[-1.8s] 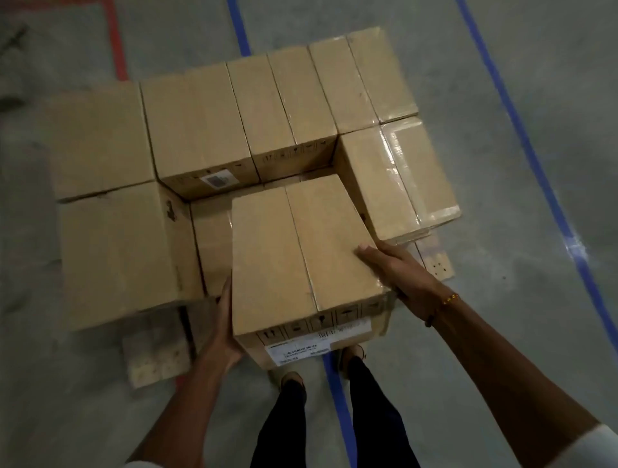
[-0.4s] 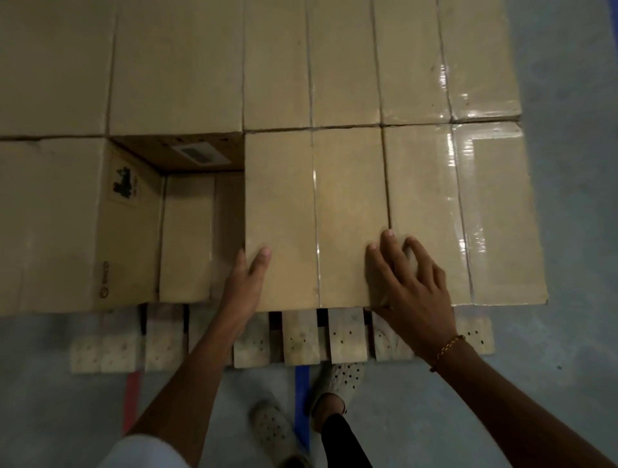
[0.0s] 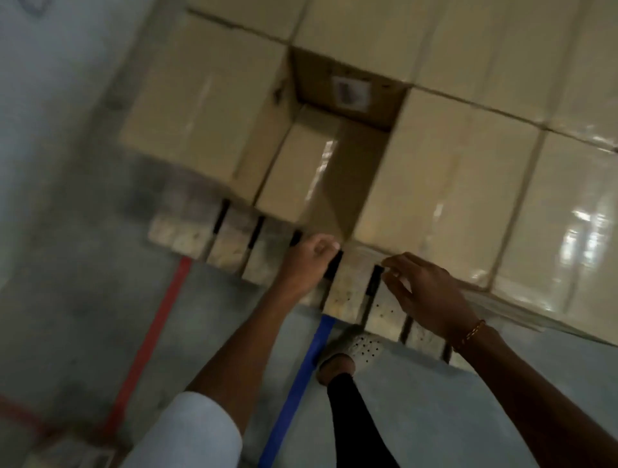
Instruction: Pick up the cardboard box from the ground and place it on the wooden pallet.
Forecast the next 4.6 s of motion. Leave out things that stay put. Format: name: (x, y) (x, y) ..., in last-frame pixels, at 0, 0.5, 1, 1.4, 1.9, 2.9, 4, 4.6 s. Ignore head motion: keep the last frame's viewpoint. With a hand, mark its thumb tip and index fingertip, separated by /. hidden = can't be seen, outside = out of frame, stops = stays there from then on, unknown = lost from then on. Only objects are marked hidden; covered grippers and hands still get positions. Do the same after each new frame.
cardboard box with two white labels: (75, 452) (75, 452) (75, 452) outside outside (199, 405) (209, 405) (223, 393)
left hand: (335, 246)/(334, 244) outside outside outside outside outside (140, 383)/(155, 388) (139, 400)/(140, 415)
right hand: (386, 275)/(381, 264) (159, 435)/(165, 415) outside outside outside/(82, 466) (93, 426)/(115, 416) (201, 438)/(195, 447) (235, 378)/(228, 396)

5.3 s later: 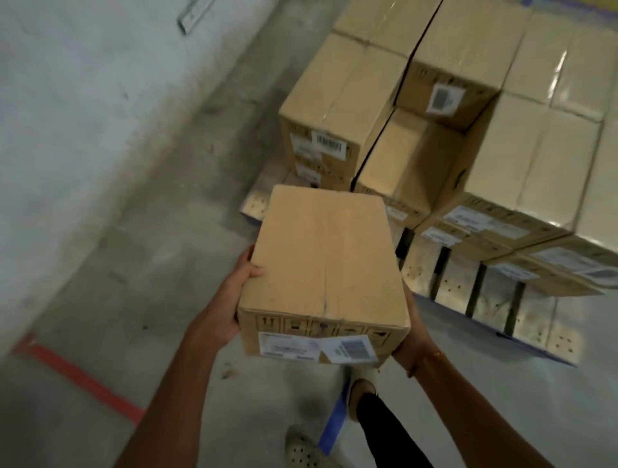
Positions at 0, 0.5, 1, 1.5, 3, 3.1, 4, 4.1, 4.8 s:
cardboard box with two white labels: (323, 275) (407, 185) (449, 100) (453, 62) (432, 122) (431, 122) (450, 117) stops
left hand: (263, 267)/(271, 245) (275, 145)/(313, 177) (372, 16)/(365, 83) (387, 73)/(381, 64) (355, 171)/(380, 127) (354, 171)/(378, 128) (457, 217)/(487, 170) (454, 216)/(486, 168) (446, 212)/(484, 165)
right hand: (396, 279)/(376, 283) (546, 160)/(479, 177) (609, 27)/(527, 89) (496, 115)/(507, 101) (441, 199)/(469, 155) (442, 198)/(467, 157) outside outside outside

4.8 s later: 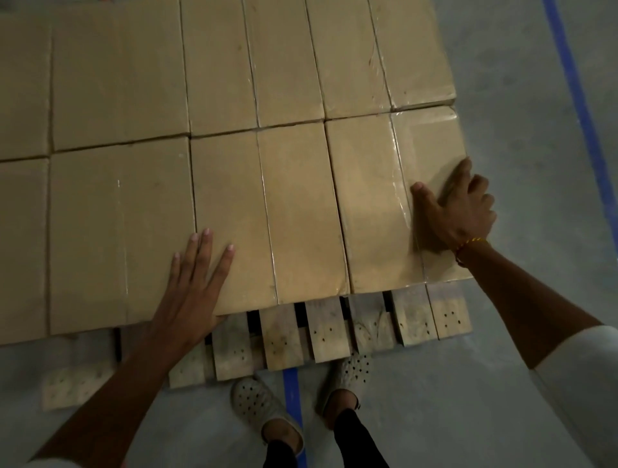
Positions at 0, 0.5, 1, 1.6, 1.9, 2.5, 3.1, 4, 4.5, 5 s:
left hand: (227, 324)/(227, 247) (211, 317)/(223, 249) (259, 304)/(225, 247) (439, 232)/(440, 195) (487, 226)/(484, 206) (486, 228)/(471, 210) (307, 237)/(304, 203) outside outside outside
right hand: (415, 188)/(466, 163) (438, 228)/(473, 229) (503, 260)/(461, 260) (458, 262)/(436, 261) (445, 273)/(437, 269) (441, 273)/(429, 265) (483, 242)/(474, 236) outside/(14, 149) outside/(25, 144) (69, 152)/(91, 113)

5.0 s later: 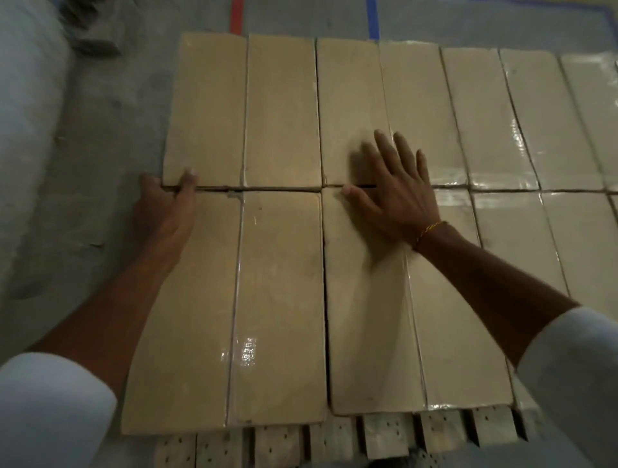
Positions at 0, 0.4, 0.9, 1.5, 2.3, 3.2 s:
left hand: (188, 171)/(162, 185) (185, 170)/(160, 175) (335, 448)/(332, 341) (332, 409)/(338, 338) (338, 429)/(346, 349) (472, 398)/(489, 337)
right hand: (347, 188)/(363, 148) (352, 184)/(363, 156) (285, 220)/(292, 176) (285, 218)/(302, 171) (436, 331)/(433, 276) outside

